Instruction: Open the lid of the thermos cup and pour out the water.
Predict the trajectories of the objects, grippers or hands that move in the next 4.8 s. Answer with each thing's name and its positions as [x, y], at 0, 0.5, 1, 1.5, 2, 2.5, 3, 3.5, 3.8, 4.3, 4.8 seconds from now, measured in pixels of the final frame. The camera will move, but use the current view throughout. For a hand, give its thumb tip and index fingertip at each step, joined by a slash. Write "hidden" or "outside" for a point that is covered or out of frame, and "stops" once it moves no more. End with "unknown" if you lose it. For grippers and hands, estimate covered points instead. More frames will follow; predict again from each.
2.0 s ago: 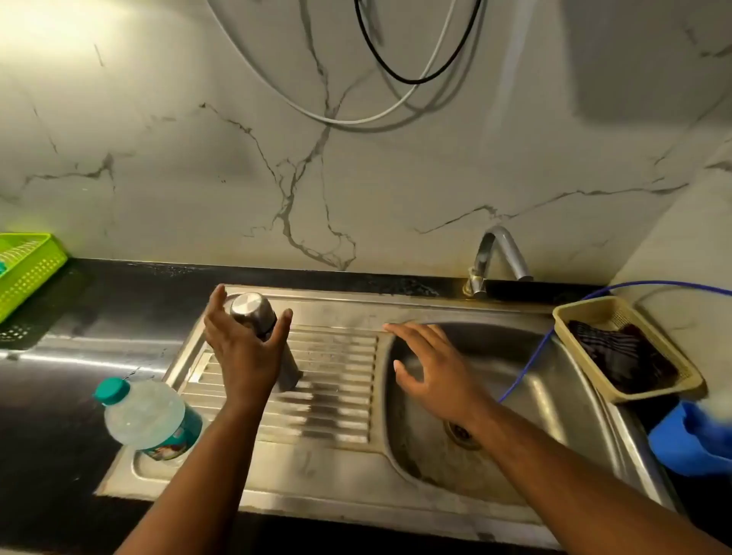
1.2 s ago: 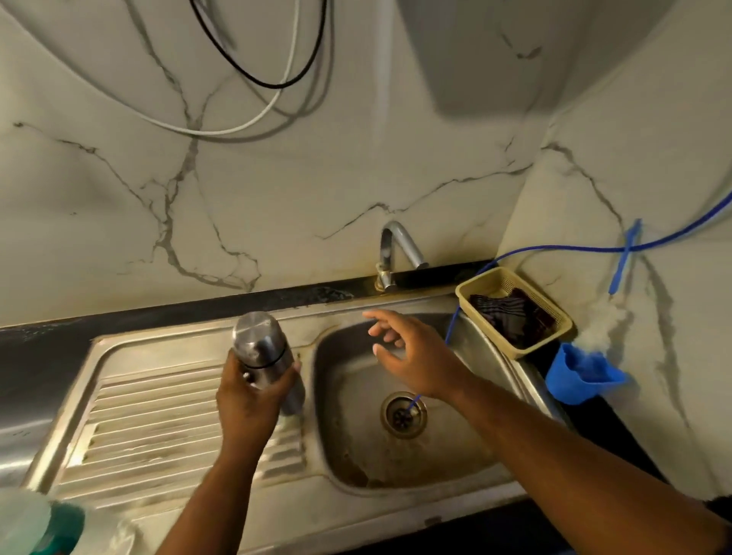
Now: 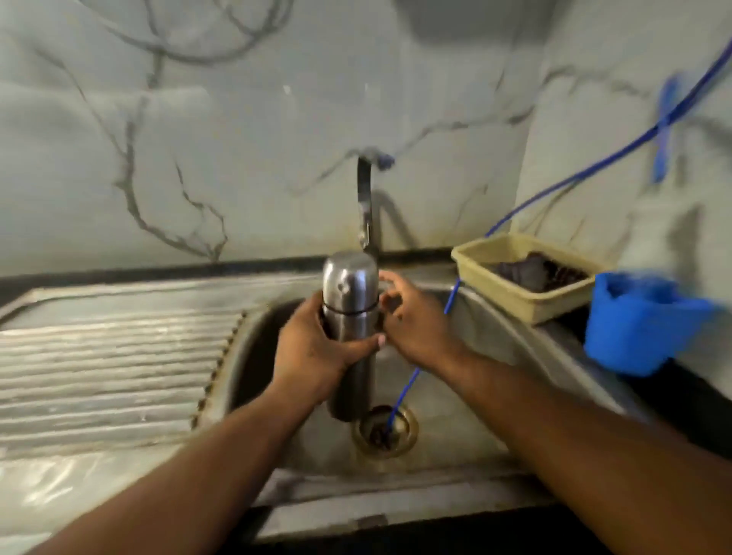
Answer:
stainless steel thermos body: [351, 360] [317, 361] [316, 368] [327, 379] [327, 400] [327, 393] [316, 391] [329, 397] [328, 404] [330, 399] [327, 393]
steel thermos cup lid: [350, 283] [317, 278] [346, 293] [351, 299] [351, 308] [351, 305] [349, 309] [367, 327] [369, 323] [372, 323] [424, 353]
left hand: [387, 342]/[351, 303] [357, 332]/[323, 293] [368, 352]/[352, 313] [375, 362]/[362, 315] [372, 371]/[371, 330] [384, 352]/[357, 305] [370, 361]/[351, 306] [374, 378]/[360, 324] [376, 384]/[365, 328] [381, 381]/[371, 323] [371, 377]/[357, 324]
right hand: [378, 311]/[372, 273] [370, 246]/[365, 238] [313, 294]/[346, 276] [322, 295]/[341, 289] [322, 308]/[334, 294] [298, 284]/[359, 288] [328, 295]/[346, 279] [337, 316]/[346, 279] [341, 329]/[362, 313] [380, 342]/[348, 308] [426, 363]/[409, 338]

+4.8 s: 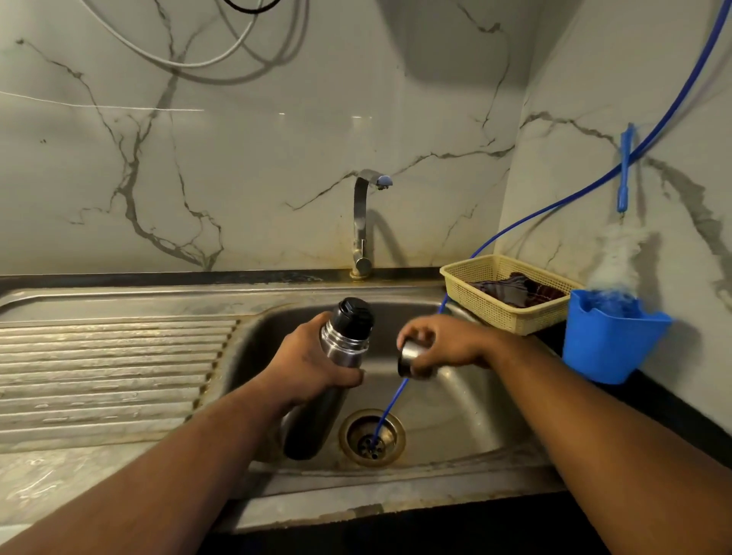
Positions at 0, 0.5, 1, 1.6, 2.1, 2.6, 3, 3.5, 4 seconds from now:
stainless steel thermos body: [324, 392] [319, 395] [321, 395] [315, 374] [310, 383] [310, 387] [313, 391] [304, 373] [302, 370]
steel thermos cup lid: [415, 358] [433, 423] stops
black thermos stopper: [353, 317] [345, 313] [335, 301] [322, 285] [344, 307] [348, 321] [353, 316] [375, 304] [335, 447]
left hand: [364, 381]/[351, 331] [362, 375]/[343, 328] [362, 361]/[347, 330] [358, 346]/[338, 314] [356, 365]/[342, 310] [353, 377]/[348, 323] [353, 382]/[348, 333] [342, 359]/[323, 318] [340, 351]/[316, 315]
right hand: [415, 371]/[399, 347] [458, 402]/[448, 407] [296, 291]/[342, 303] [289, 296]/[326, 286] [326, 332]/[320, 292] [351, 345]/[317, 314] [312, 330]/[343, 318] [358, 325]/[368, 286] [328, 460]/[335, 431]

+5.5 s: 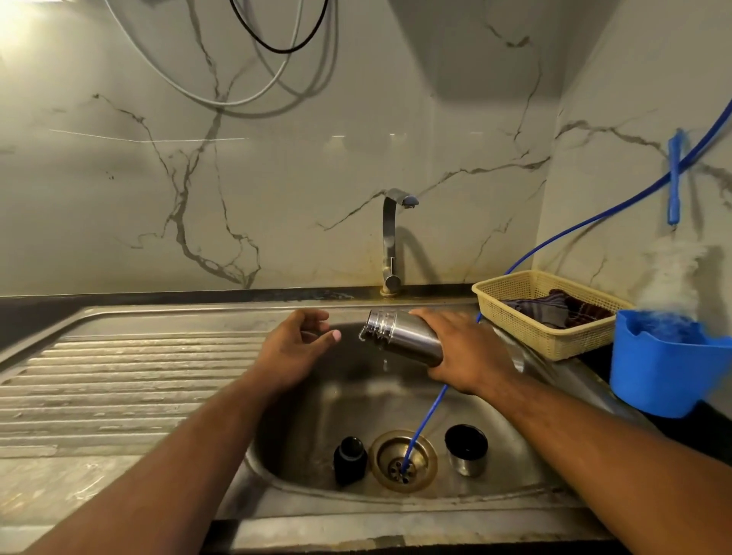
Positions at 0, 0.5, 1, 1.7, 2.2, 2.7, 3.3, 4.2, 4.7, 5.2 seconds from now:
stainless steel thermos body: [440, 347] [438, 353] [441, 350] [451, 346] [457, 348] [460, 350] [456, 349] [453, 348] [453, 347] [452, 341]
left hand: [337, 332]/[328, 315] [332, 341]/[328, 323] [336, 341]/[334, 324] [340, 346]/[338, 330] [337, 348]/[335, 331] [337, 350]/[336, 333] [337, 350]/[337, 334] stops
right hand: [423, 371]/[412, 305] [424, 377]/[409, 311] [425, 373]/[409, 307] [434, 371]/[419, 305] [440, 373]/[424, 308] [445, 373]/[426, 309] [445, 371]/[422, 309] [449, 364]/[417, 307] [451, 360]/[415, 308] [446, 344]/[409, 304]

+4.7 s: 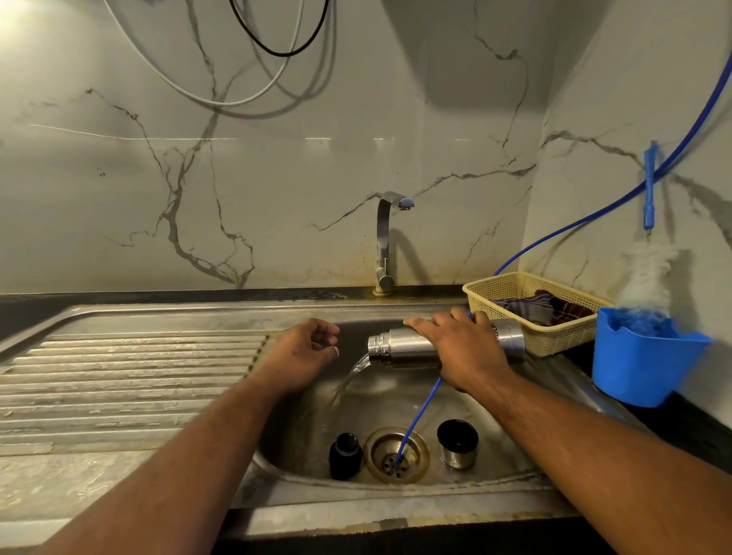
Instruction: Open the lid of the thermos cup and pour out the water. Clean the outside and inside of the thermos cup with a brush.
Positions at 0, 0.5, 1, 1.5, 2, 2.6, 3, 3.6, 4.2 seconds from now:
stainless steel thermos body: [446, 344] [445, 339] [440, 331] [434, 334] [428, 329] [396, 351] [397, 353] [401, 346] [399, 353]
blue and white bottle brush: [647, 272] [647, 272] [647, 272] [647, 272] [647, 272] [647, 272] [647, 272] [647, 272] [661, 279]
left hand: [336, 348]/[337, 332] [338, 348]/[339, 332] [339, 348]/[340, 331] [339, 351]/[341, 333] [336, 358]/[343, 336] [419, 362]/[393, 327] [428, 374]/[393, 326] [432, 370]/[391, 317] [428, 374]/[394, 325]
right hand: [444, 356]/[410, 307] [440, 341]/[404, 302] [427, 345]/[390, 314] [421, 356]/[384, 324] [414, 352]/[416, 291] [391, 331]/[397, 318] [483, 292]/[478, 279] [647, 243]/[620, 251] [683, 253]/[638, 255]

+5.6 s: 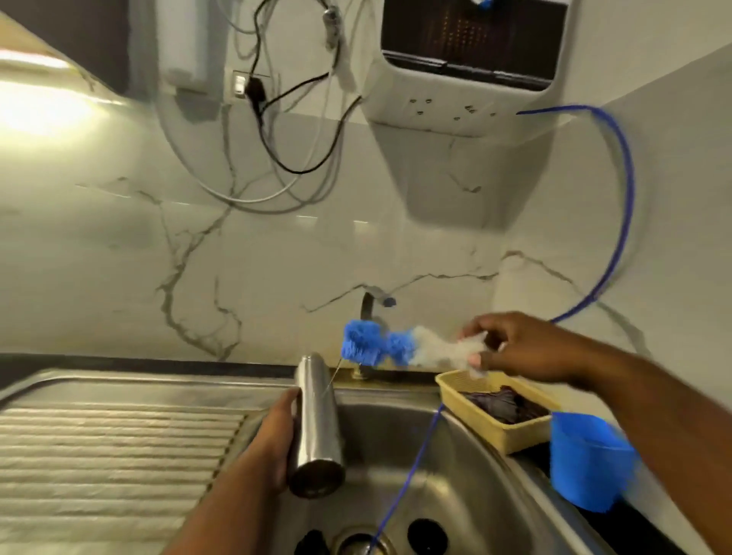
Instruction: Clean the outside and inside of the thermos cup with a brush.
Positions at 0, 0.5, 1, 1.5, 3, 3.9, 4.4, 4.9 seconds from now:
stainless steel thermos body: [316, 426] [316, 427] [327, 447] [327, 451] [326, 446] [317, 454] [319, 447] [322, 449]
blue and white bottle brush: [446, 351] [403, 391] [406, 407] [407, 438] [409, 408] [402, 445] [406, 426] [402, 427]
left hand: [300, 388]/[321, 417] [303, 397]/[325, 421] [329, 398]/[339, 430] [331, 407]/[333, 429] [317, 412]/[336, 438] [326, 407]/[336, 435] stops
right hand: [467, 360]/[456, 342] [419, 399]/[405, 379] [419, 418]/[408, 396] [427, 437]/[410, 424] [422, 419]/[411, 403] [422, 448]/[405, 428] [425, 435]/[412, 415] [422, 438]/[407, 422]

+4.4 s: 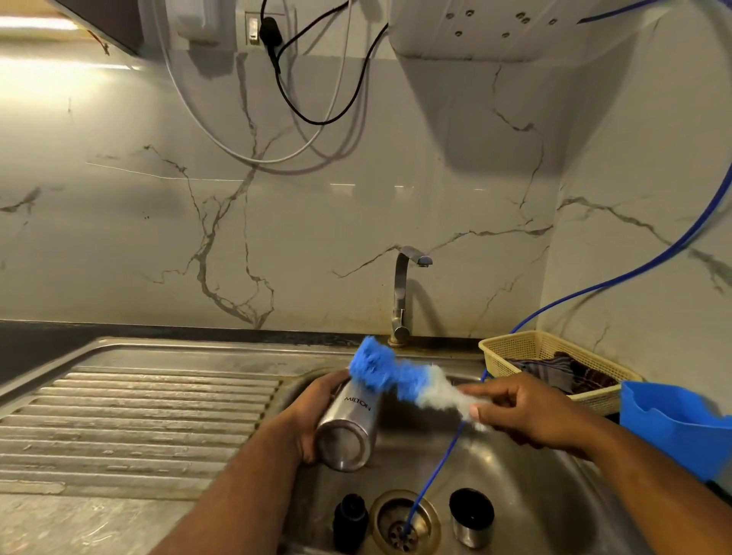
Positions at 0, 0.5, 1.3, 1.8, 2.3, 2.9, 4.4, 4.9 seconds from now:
stainless steel thermos body: [353, 414] [356, 416] [356, 418] [358, 413] [355, 411] [358, 394] [375, 410] [373, 403]
blue and white bottle brush: [446, 395] [442, 396] [445, 380] [443, 430] [448, 385] [451, 375] [461, 366] [470, 340]
left hand: [357, 373]/[368, 401] [359, 369]/[367, 399] [351, 363]/[375, 395] [357, 372]/[371, 391] [352, 366]/[375, 393] [351, 358]/[373, 379] [393, 361]/[393, 390] [407, 386]/[381, 359]
right hand: [468, 405]/[453, 384] [465, 408]/[447, 390] [468, 394]/[453, 378] [466, 429]/[444, 413] [469, 397]/[455, 371] [473, 390]/[458, 356] [479, 378]/[472, 348] [486, 359]/[478, 332]

